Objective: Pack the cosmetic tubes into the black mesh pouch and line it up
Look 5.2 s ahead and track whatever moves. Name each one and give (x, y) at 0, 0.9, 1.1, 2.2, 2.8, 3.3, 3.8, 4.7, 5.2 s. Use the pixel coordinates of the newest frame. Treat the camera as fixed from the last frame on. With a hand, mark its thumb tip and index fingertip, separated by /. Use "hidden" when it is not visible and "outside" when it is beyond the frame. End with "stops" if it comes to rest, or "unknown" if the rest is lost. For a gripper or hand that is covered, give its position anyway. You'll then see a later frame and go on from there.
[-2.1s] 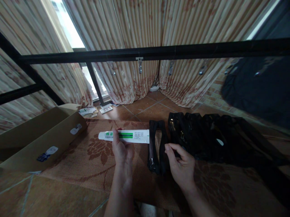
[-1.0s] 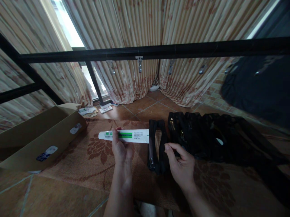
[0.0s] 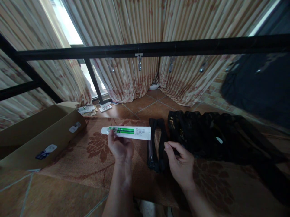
white and green tube: (126, 131) (141, 128) (144, 132) (160, 142) (161, 144) (158, 147) (157, 145) hidden hidden
black mesh pouch: (157, 146) (157, 146) (157, 146) (155, 143) (158, 143) (158, 144) (158, 144) (167, 144) (163, 143)
left hand: (112, 129)/(119, 127) (134, 126)/(137, 124) (139, 124)/(144, 129) (150, 135)/(148, 126) (159, 141)/(151, 125) (160, 145)/(152, 129) (153, 137)/(151, 138) unknown
right hand: (166, 145)/(164, 147) (167, 145)/(164, 147) (167, 145)/(164, 147) (170, 144)/(165, 145) (168, 151)/(166, 150) (159, 175)/(157, 172) (157, 171)/(157, 182) (163, 159)/(160, 169) (173, 166)/(170, 154)

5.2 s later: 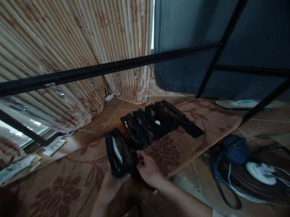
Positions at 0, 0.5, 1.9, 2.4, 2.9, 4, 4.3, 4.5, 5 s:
white and green tube: hidden (117, 141) (118, 135) (118, 137) (119, 139) stops
black mesh pouch: (119, 153) (120, 144) (120, 137) (120, 139) (122, 141) stops
black smartphone: (192, 128) (192, 128) (191, 128) (188, 136) (178, 166) outside outside outside outside
right hand: (137, 165)/(132, 156) (131, 163)/(130, 147) (191, 133)/(201, 127) (190, 144)/(199, 134) (185, 179)/(190, 162) outside/(174, 215) outside outside outside

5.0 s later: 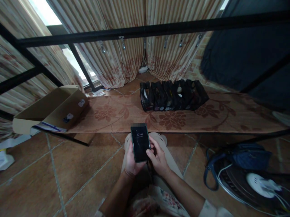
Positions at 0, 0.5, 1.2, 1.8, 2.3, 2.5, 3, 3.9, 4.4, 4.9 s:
right hand: (147, 150)/(149, 136) (147, 150)/(148, 137) (147, 149)/(147, 140) (153, 145)/(148, 141) (152, 145)/(148, 141) (152, 145)/(147, 141) (150, 146)/(147, 142) (147, 152)/(147, 141) stops

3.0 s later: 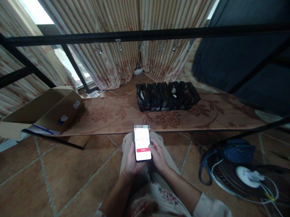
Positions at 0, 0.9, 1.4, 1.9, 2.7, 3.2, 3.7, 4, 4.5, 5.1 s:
right hand: (148, 145)/(145, 141) (146, 151)/(145, 141) stops

